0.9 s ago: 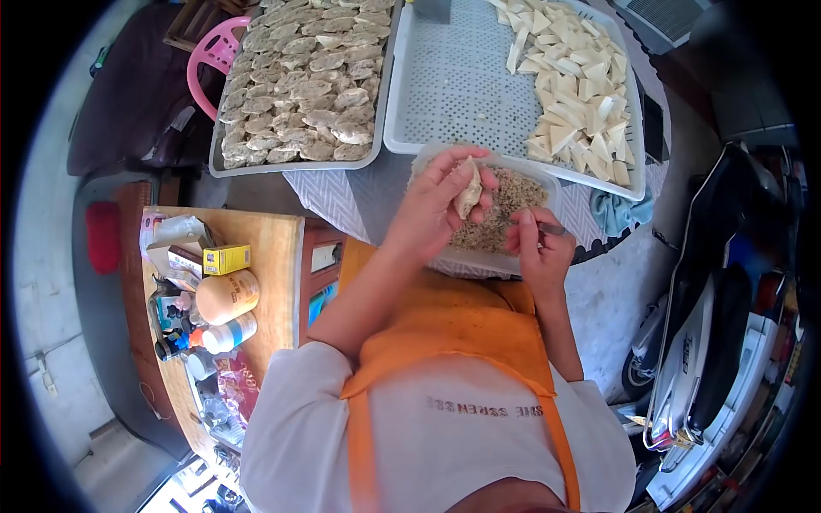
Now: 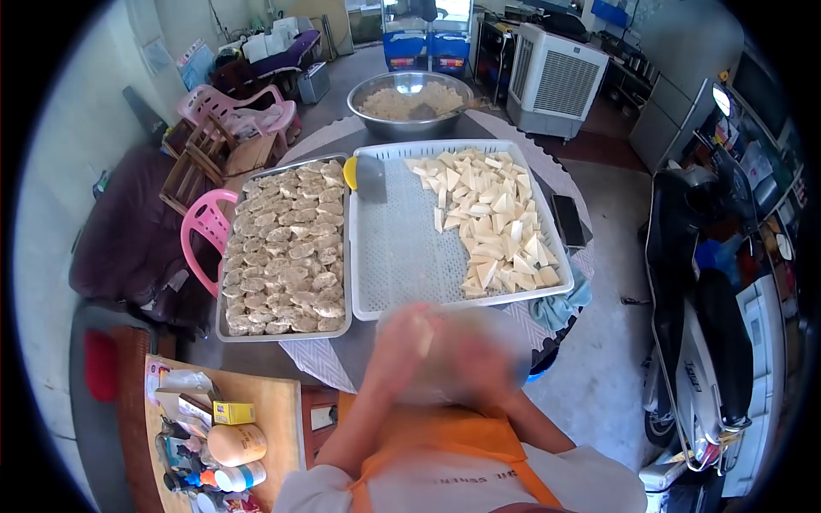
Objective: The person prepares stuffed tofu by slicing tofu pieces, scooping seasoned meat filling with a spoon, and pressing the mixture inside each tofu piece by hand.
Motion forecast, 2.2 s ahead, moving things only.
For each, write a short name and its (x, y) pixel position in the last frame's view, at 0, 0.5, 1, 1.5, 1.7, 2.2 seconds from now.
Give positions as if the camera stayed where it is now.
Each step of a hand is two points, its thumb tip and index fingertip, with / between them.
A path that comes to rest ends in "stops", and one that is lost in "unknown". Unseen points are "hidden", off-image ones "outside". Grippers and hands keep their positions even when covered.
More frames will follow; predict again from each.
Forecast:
stuffed tofu piece: (425, 337) (427, 337) (429, 338) (431, 338) (426, 338) (408, 347)
metal spoon: hidden hidden (475, 349) (480, 338) (486, 334) (468, 345)
left hand: (419, 318)/(427, 309) (398, 316)/(417, 331) (397, 316)/(407, 337) (436, 346)/(434, 324) (427, 343)/(428, 325) (403, 320)/(419, 332)
right hand: (463, 345)/(461, 346) (461, 347)/(461, 349) (463, 346)/(460, 352) (485, 327)/(474, 335) (496, 323)/(484, 330) (466, 339)/(461, 346)

